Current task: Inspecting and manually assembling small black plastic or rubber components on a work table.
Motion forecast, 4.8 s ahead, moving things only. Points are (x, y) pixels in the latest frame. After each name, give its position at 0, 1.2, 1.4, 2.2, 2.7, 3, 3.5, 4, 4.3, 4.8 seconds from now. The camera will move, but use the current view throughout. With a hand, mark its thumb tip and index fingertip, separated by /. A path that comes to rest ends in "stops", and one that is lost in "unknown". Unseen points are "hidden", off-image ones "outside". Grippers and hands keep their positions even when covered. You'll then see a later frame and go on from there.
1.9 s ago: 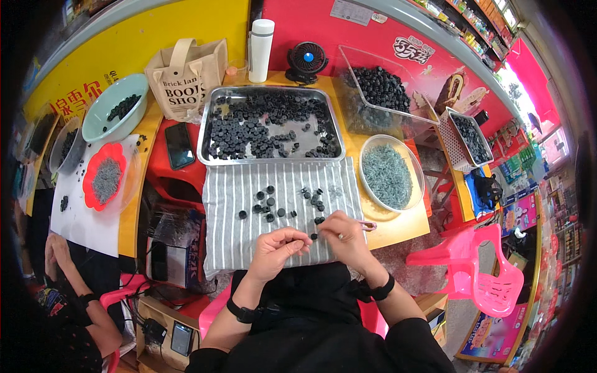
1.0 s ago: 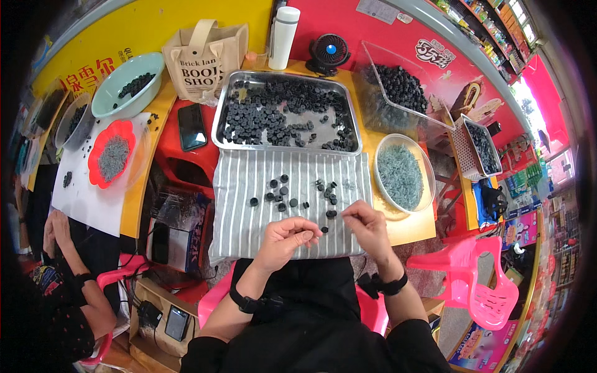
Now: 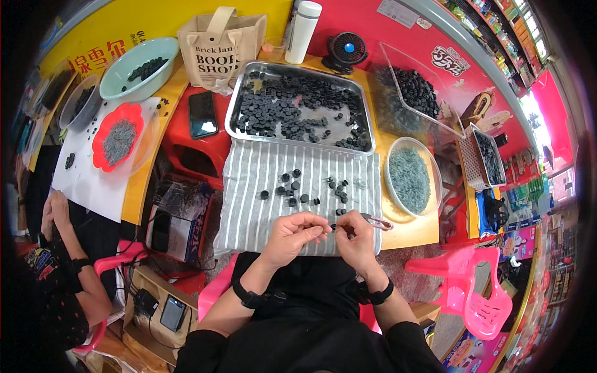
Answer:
small round black cap: (304, 199) (304, 199) (304, 199) (304, 199) (312, 205) (320, 221) (320, 222) stops
left hand: (318, 230)/(326, 223) (318, 229)/(325, 222) (319, 230)/(324, 219) (321, 230)/(324, 219) (308, 211)/(312, 198) (310, 224)/(317, 211) (310, 223)/(318, 212) (312, 224)/(319, 212) (312, 225)/(319, 215) (312, 225)/(319, 219)
right hand: (340, 228)/(341, 225) (333, 235)/(340, 220) (333, 233)/(337, 218) (337, 233)/(342, 227) (339, 230)/(343, 225) (332, 236)/(339, 230) (325, 231)/(332, 224) (321, 232)/(330, 227) (321, 234)/(328, 230) (321, 234)/(326, 230)

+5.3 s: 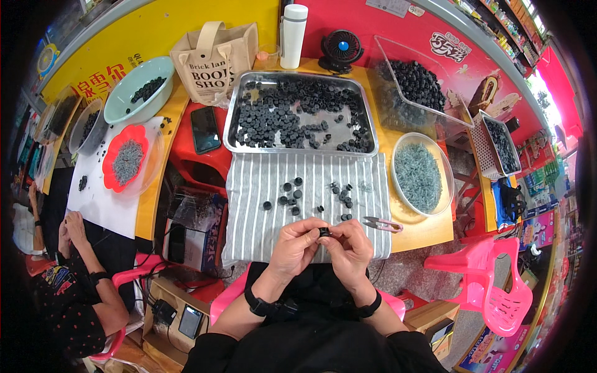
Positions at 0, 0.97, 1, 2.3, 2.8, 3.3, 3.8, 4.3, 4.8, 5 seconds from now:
small round black cap: (298, 194) (298, 194) (298, 194) (326, 220) (324, 229) (323, 237) (315, 230) stops
left hand: (315, 231)/(323, 226) (321, 234)/(325, 217) (320, 234)/(324, 217) (317, 225)/(329, 214) (319, 236)/(324, 227) (317, 241)/(326, 229) (308, 233)/(314, 223) stops
right hand: (322, 238)/(331, 231) (331, 232)/(331, 221) (331, 233)/(331, 221) (330, 227)/(328, 214) (369, 210)/(369, 205) (361, 210)/(361, 206) (356, 218)/(357, 216) (350, 215)/(351, 213) stops

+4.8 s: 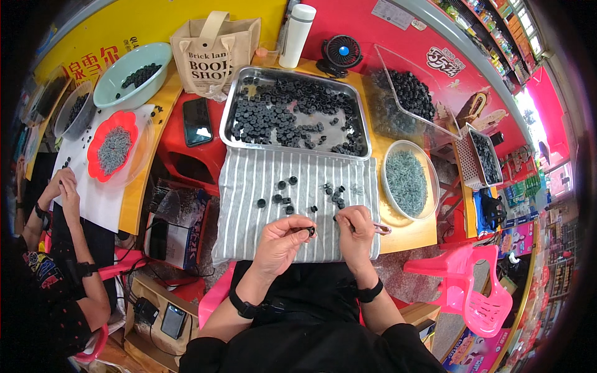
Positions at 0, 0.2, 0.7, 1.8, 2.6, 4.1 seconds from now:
small black plastic disc insert: (336, 218) (336, 218) hidden (317, 235) (312, 235) (312, 236)
left hand: (305, 235)/(309, 223) (305, 235)/(309, 224) (303, 234)/(308, 223) (301, 235)/(307, 223) (302, 235)/(307, 224) (313, 245)/(317, 231)
right hand: (342, 216)/(343, 216) (340, 219)/(341, 218) (333, 229)/(331, 218) (320, 242)/(325, 236) (311, 242)/(320, 238) (315, 239)/(321, 239)

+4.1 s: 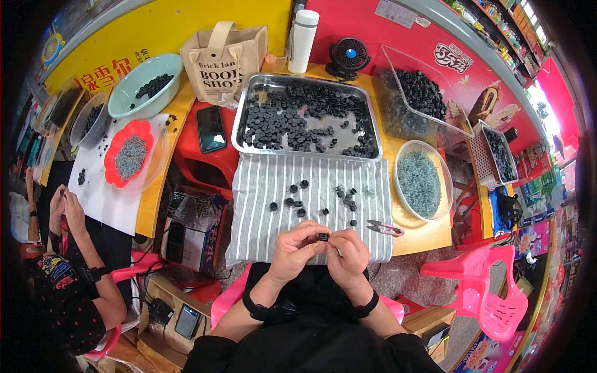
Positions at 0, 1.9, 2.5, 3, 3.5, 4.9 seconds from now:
small round black cap: (304, 184) hidden (318, 233) stops
left hand: (324, 247)/(328, 233) (316, 231)/(323, 216) (314, 237)/(319, 225) stops
right hand: (326, 241)/(332, 241) (325, 240)/(322, 228) (384, 196)/(382, 193) (379, 198)/(378, 194) (383, 198)/(383, 193) (350, 234)/(352, 228)

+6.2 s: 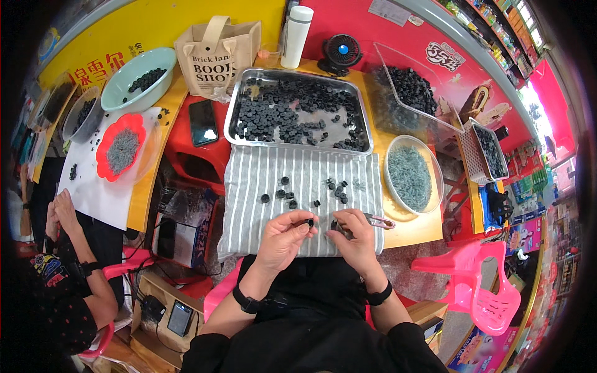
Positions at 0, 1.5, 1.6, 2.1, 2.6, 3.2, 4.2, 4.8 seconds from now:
small black plastic disc insert: (334, 225) (319, 227) (319, 227) (317, 227) (314, 226) (313, 226) (309, 223) (307, 221)
right hand: (332, 231)/(337, 218) (318, 235)/(321, 229) (318, 235)/(321, 230) (315, 235)/(320, 230) (315, 235)/(320, 230) (313, 235)/(319, 231) (308, 231)/(317, 227) (310, 228)/(318, 228)

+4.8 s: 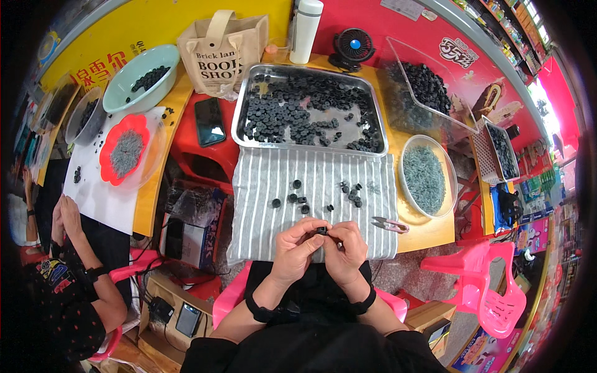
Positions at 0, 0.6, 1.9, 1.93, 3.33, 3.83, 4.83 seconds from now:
small round black cap: (297, 185) (297, 185) (297, 185) (297, 185) (326, 236) (325, 233) hidden
left hand: (322, 239)/(325, 226) (316, 234)/(308, 201) (333, 232)/(340, 227) (333, 233)/(340, 227) (321, 243)/(326, 230) (321, 241)/(325, 228) unknown
right hand: (323, 233)/(331, 233) (324, 232)/(324, 222) (312, 183)/(302, 175) (312, 184)/(301, 176) (360, 198)/(361, 198) (382, 198)/(380, 192) (376, 201)/(376, 198)

